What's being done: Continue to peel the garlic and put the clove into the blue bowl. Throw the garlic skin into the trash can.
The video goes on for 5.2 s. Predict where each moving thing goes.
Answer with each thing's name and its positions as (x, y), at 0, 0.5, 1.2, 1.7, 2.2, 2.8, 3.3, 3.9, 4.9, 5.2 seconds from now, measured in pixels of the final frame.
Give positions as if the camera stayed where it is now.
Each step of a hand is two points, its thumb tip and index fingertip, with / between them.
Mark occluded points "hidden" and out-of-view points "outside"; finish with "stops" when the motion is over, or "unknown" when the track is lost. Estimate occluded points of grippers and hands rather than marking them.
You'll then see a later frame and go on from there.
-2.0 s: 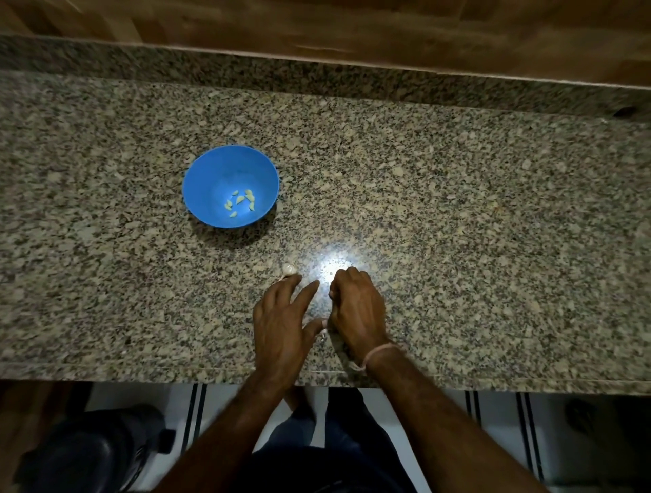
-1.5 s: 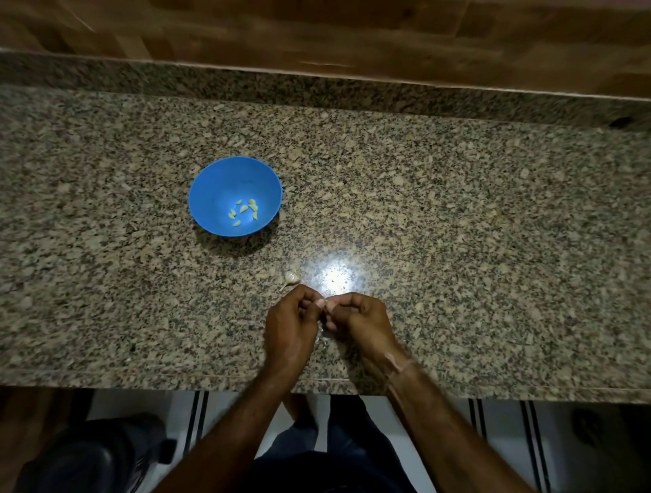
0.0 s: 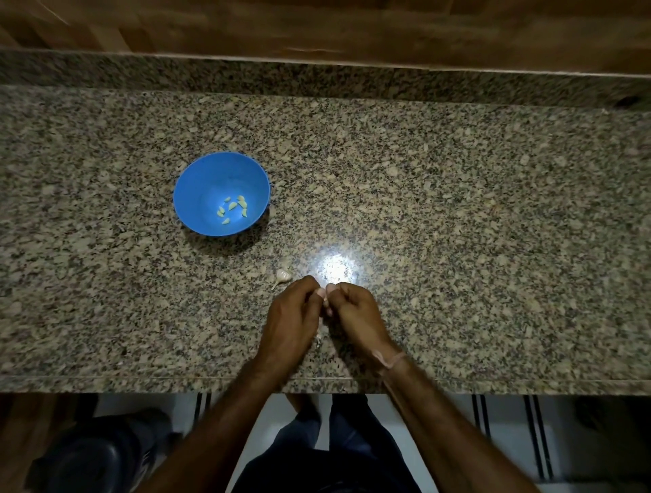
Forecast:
small garlic clove: (325, 294) (326, 297) (332, 293) (324, 290) (322, 296) (323, 296) (266, 294) stops
papery garlic skin scraps: hidden hidden hidden (320, 320) (320, 320) (320, 320) (320, 320) hidden outside outside
left hand: (318, 288)/(317, 305) (317, 293)/(321, 304) (324, 295)/(328, 295) (318, 292)/(321, 290) (318, 295)/(322, 298) (313, 292)/(314, 297) (305, 341)/(294, 317) (307, 320)/(318, 315) outside outside
right hand: (324, 285)/(327, 309) (332, 286)/(337, 304) (332, 294)/(332, 305) (335, 282)/(337, 300) (329, 295)/(326, 296) (328, 289)/(325, 302) (346, 314)/(344, 287) (353, 312)/(344, 312) (73, 487)/outside outside

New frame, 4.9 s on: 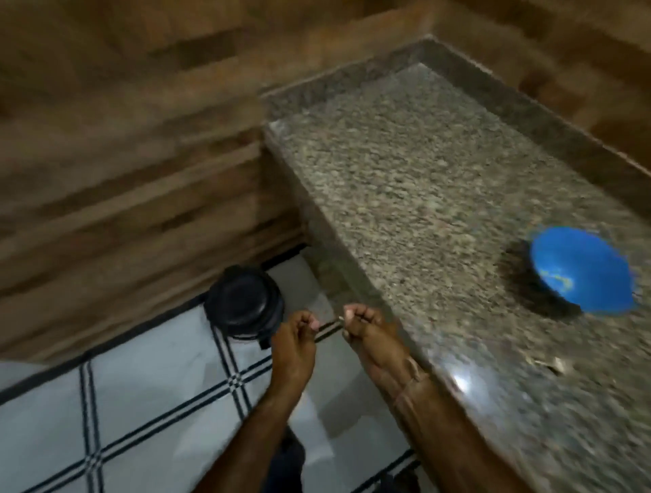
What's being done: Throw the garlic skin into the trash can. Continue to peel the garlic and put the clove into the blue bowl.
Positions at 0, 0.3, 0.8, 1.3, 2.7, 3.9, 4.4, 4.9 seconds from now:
partial garlic bulb: (558, 365) (558, 365) (558, 365) (558, 365) (558, 365) (558, 362) (572, 375) (628, 415)
papery garlic skin scraps: (341, 319) (212, 280) (199, 267) (230, 292) hidden hidden hidden hidden
left hand: (314, 319)/(317, 326) (211, 313)/(212, 319) (203, 302)/(205, 305) (235, 295)/(241, 301) (501, 370)/(499, 347) (586, 286)/(595, 276) (573, 370)/(581, 375) (638, 398)/(637, 401)
right hand: (342, 318)/(342, 316) (251, 298)/(246, 293) (229, 294)/(225, 293) (244, 299)/(246, 304) (537, 382)/(527, 368) (560, 366)/(576, 357) (580, 383)/(598, 372) (643, 418)/outside

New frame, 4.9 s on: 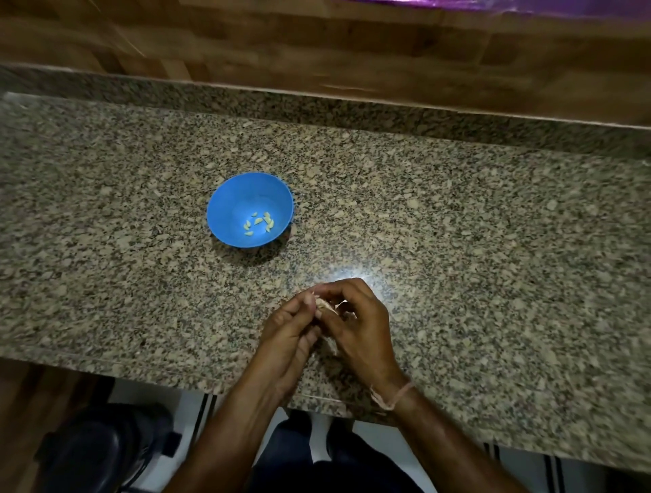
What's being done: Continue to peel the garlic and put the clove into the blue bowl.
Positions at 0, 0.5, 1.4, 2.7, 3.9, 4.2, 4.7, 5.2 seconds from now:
partial garlic bulb: (323, 304) (326, 300) (320, 315) (310, 294) stops
small garlic clove: hidden hidden hidden (342, 322) (316, 343) (315, 337) (321, 321) (327, 314)
left hand: (310, 295)/(325, 287) (317, 300)/(325, 286) (315, 314)/(318, 307) (315, 305)/(299, 283) (310, 336)/(312, 343) (310, 331)/(315, 339) (313, 317)/(312, 333) (317, 309)/(315, 324)
right hand: (318, 308)/(318, 292) (325, 308)/(329, 293) (321, 316)/(321, 316) (342, 322)/(341, 325) (319, 340)/(317, 348) (320, 332)/(321, 345) (326, 323)/(330, 339) (327, 314)/(329, 327)

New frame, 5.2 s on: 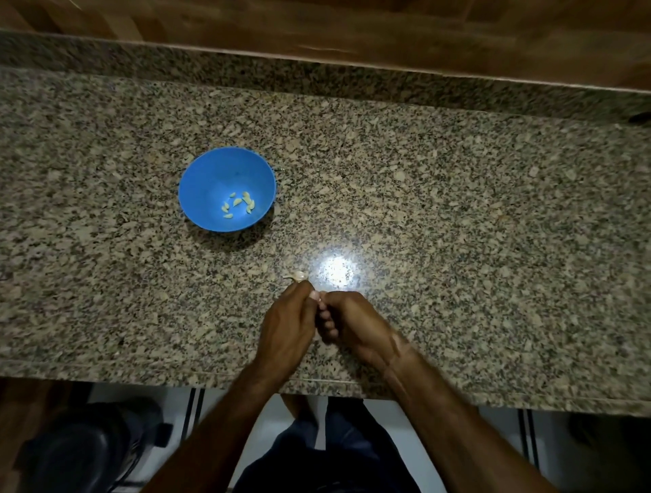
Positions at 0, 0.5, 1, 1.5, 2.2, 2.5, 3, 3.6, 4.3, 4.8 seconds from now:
left hand: (310, 292)/(310, 308) (309, 291)/(306, 306) (312, 286)/(316, 305) (315, 292)/(321, 306) (304, 284)/(307, 299) (308, 298)/(310, 282) (313, 297)/(317, 298) (309, 305)/(315, 306) (316, 304)/(323, 314) (313, 299)/(319, 310)
right hand: (320, 295)/(324, 310) (318, 295)/(321, 312) (321, 289)/(323, 308) (327, 291)/(326, 305) (317, 309)/(313, 296) (327, 306)/(318, 290) (320, 306)/(321, 298) (323, 313)/(318, 309) (327, 301)/(323, 308) (329, 303)/(322, 297)

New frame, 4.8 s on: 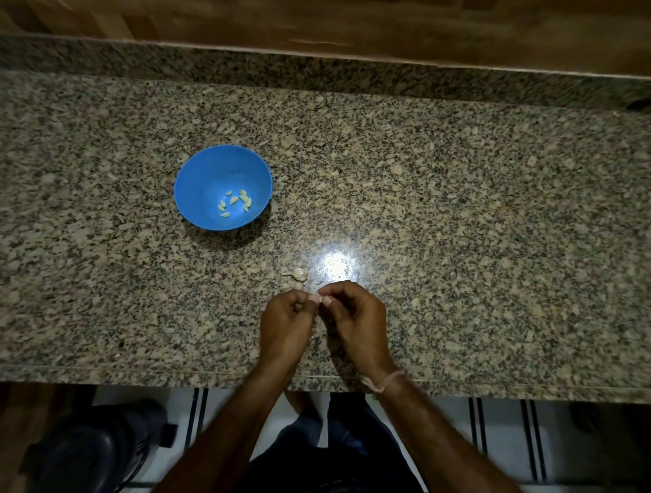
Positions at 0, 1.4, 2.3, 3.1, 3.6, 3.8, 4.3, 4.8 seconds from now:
left hand: (313, 295)/(319, 306) (314, 298)/(322, 314) (301, 294)/(309, 309) (312, 291)/(322, 302) (317, 293)/(320, 296) (319, 291)/(323, 297) (316, 292)/(324, 295) (313, 288)/(316, 287)

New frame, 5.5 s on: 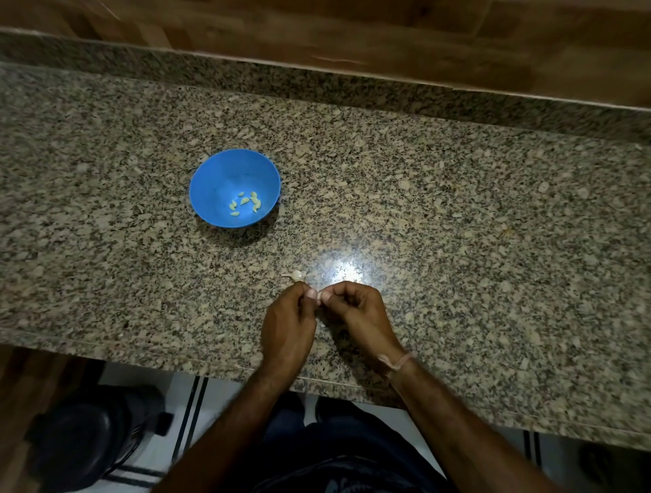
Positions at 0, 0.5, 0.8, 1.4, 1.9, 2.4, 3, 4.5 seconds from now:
small garlic clove: (317, 296) (320, 301) (325, 299) (324, 296) (322, 298) (271, 295) hidden (270, 288)
left hand: (309, 289)/(313, 305) (312, 300)/(319, 315) (315, 298)/(322, 297) (319, 299)/(325, 304) (317, 291)/(320, 304) (268, 292)/(271, 293) (295, 310)/(290, 293) (294, 332)/(267, 311)
right hand: (323, 294)/(319, 298) (328, 298)/(325, 301) (329, 300)/(324, 303) (327, 298)/(327, 297) (327, 298)/(325, 305) (343, 307)/(326, 295) (328, 301)/(322, 290) (308, 316)/(318, 275)

